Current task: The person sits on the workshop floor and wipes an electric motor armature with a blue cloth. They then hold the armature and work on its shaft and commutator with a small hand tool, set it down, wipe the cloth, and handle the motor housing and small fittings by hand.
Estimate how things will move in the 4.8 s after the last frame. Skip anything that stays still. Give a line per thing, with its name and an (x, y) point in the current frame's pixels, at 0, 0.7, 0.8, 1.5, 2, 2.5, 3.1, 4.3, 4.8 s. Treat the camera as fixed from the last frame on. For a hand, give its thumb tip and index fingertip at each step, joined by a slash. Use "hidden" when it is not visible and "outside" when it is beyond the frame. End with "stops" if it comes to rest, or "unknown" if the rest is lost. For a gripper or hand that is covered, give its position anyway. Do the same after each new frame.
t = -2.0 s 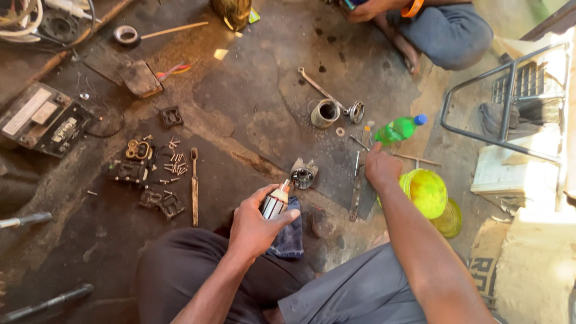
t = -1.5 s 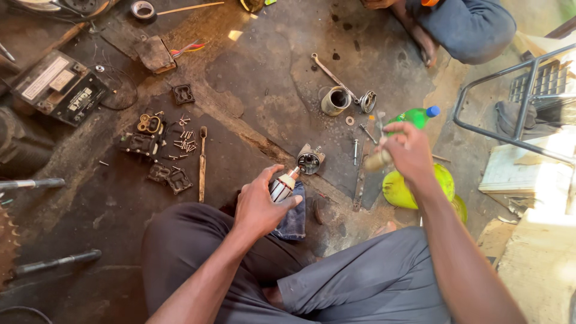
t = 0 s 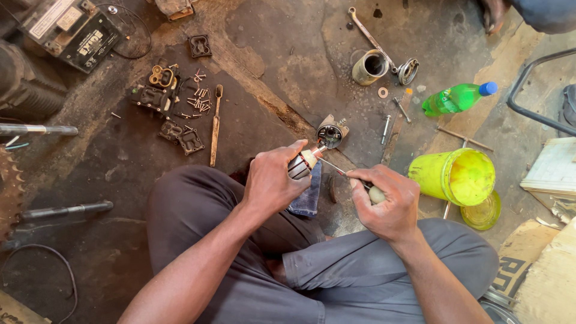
electric motor armature: (301, 164) (301, 167) (301, 169) (302, 168) (302, 168) (304, 168) (317, 185) (300, 169) (310, 175)
small screwdriver with pale handle: (355, 177) (352, 180) (353, 177) (359, 179) (352, 181) (354, 182) (389, 166) (337, 189) (367, 169)
left hand: (308, 176)/(305, 139) (306, 180)/(304, 143) (305, 182)/(305, 145) (306, 178)/(306, 145) (309, 178)/(307, 145) (306, 182)/(306, 146) (316, 192)/(321, 159) (304, 185)/(300, 146) (314, 187)/(312, 152)
right hand: (355, 181)/(352, 173) (353, 186)/(349, 178) (356, 185)/(351, 176) (358, 180)/(356, 171) (351, 185)/(349, 176) (352, 185)/(350, 176) (380, 160)/(378, 152) (338, 194)/(337, 186) (367, 171)/(367, 164)

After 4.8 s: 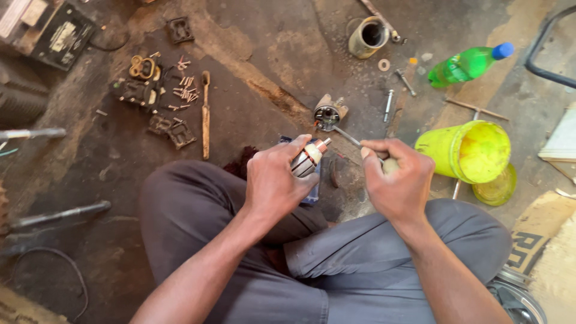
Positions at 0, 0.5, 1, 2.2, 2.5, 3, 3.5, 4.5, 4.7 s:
electric motor armature: (307, 159) (298, 154) (296, 154) (289, 155) (292, 154) (292, 155) (293, 156) stops
small screwdriver with pale handle: (367, 149) (354, 166) (354, 166) (379, 151) (353, 167) stops
left hand: (311, 171)/(307, 135) (306, 168)/(302, 132) (305, 168)/(301, 132) (299, 172)/(300, 142) (300, 172)/(301, 142) (300, 172)/(300, 142) (300, 174)/(301, 143) (304, 173)/(294, 154) (304, 173)/(293, 154)
right hand: (367, 151)/(366, 144) (353, 167)/(352, 160) (353, 168)/(352, 162) (381, 151)/(378, 142) (352, 168)/(348, 162) (350, 169)/(346, 162) (350, 172)/(345, 163) (356, 174)/(353, 165) (355, 175)/(350, 165)

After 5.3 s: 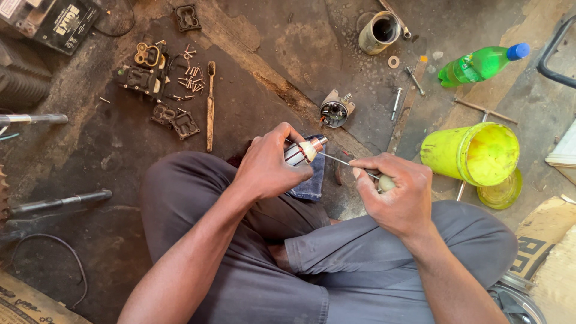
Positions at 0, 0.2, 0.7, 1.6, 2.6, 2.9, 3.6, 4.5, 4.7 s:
small screwdriver with pale handle: (358, 168) (357, 168) (393, 141) (358, 167) (377, 157) (368, 165) (365, 167) stops
left hand: (310, 167)/(296, 147) (309, 169)/(295, 146) (313, 173)/(304, 153) (309, 169)/(296, 152) (309, 170)/(301, 154) (312, 169)/(317, 152) (311, 171)/(321, 151) (310, 175)/(317, 147) (309, 173)/(312, 146)
right hand: (359, 171)/(355, 162) (358, 170)/(355, 161) (397, 145)/(393, 133) (357, 171)/(352, 161) (378, 159)/(374, 150) (370, 168)/(365, 159) (366, 170)/(361, 161) stops

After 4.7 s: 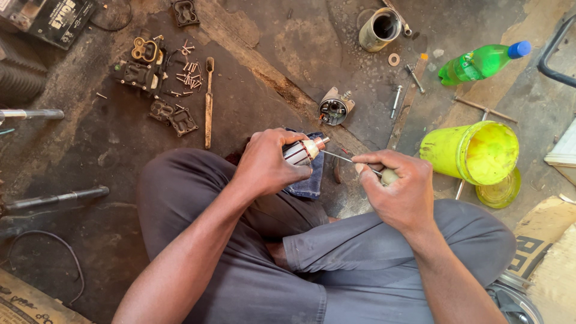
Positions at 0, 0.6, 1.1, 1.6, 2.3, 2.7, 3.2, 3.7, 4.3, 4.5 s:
small screwdriver with pale handle: (362, 166) (360, 165) (360, 164) (370, 158) (361, 162) (361, 163) (385, 148) (363, 164) stops
left hand: (308, 171)/(312, 144) (309, 169)/(312, 143) (307, 168)/(312, 141) (306, 164)/(309, 138) (307, 167)/(311, 139) (307, 166)/(309, 138) (311, 168)/(305, 129) (309, 166)/(295, 139) stops
right hand: (362, 167)/(358, 157) (360, 166)/(356, 158) (361, 166)/(357, 157) (373, 159)/(368, 150) (361, 166)/(355, 155) (362, 164)/(356, 153) (387, 151)/(383, 141) (364, 167)/(360, 157) stops

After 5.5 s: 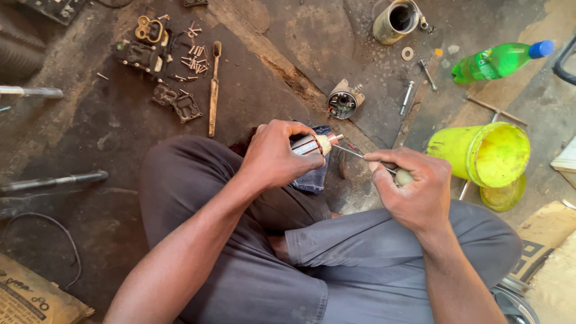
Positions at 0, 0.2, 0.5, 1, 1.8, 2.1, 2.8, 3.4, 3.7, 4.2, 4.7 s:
small screwdriver with pale handle: (374, 162) (374, 163) (373, 162) (396, 146) (375, 160) (374, 160) (379, 159) (375, 160) (376, 160) (391, 150) (378, 158)
right hand: (377, 166)/(370, 156) (376, 165)/(371, 155) (376, 165)/(369, 155) (396, 147)/(398, 139) (368, 160)/(372, 152) (370, 163)/(373, 153) (376, 158)/(378, 151) (369, 161)/(372, 152) (371, 164)/(373, 155) (389, 151)/(393, 143) (375, 159)/(376, 151)

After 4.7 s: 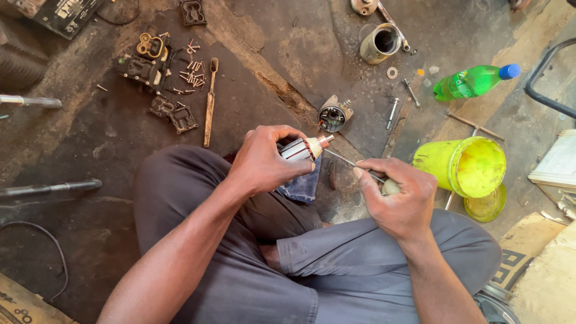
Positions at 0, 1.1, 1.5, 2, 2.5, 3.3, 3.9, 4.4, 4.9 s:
small screwdriver with pale handle: (364, 170) (362, 169) (361, 168) (361, 167) (377, 162) (362, 169) (387, 155) (375, 171) (369, 173)
left hand: (309, 167)/(302, 143) (309, 167)/(315, 145) (310, 164)/(310, 141) (307, 166)/(308, 144) (309, 162)/(310, 147) (311, 165)/(311, 143) (317, 179)/(307, 150) (317, 170)/(304, 147) (316, 170)/(302, 146)
right hand: (362, 171)/(363, 164) (358, 169)/(362, 162) (357, 166)/(361, 159) (357, 168)/(360, 160) (375, 163)/(377, 157) (359, 170)/(361, 162) (384, 155)/(386, 148) (371, 170)/(373, 163) (364, 173)/(366, 165)

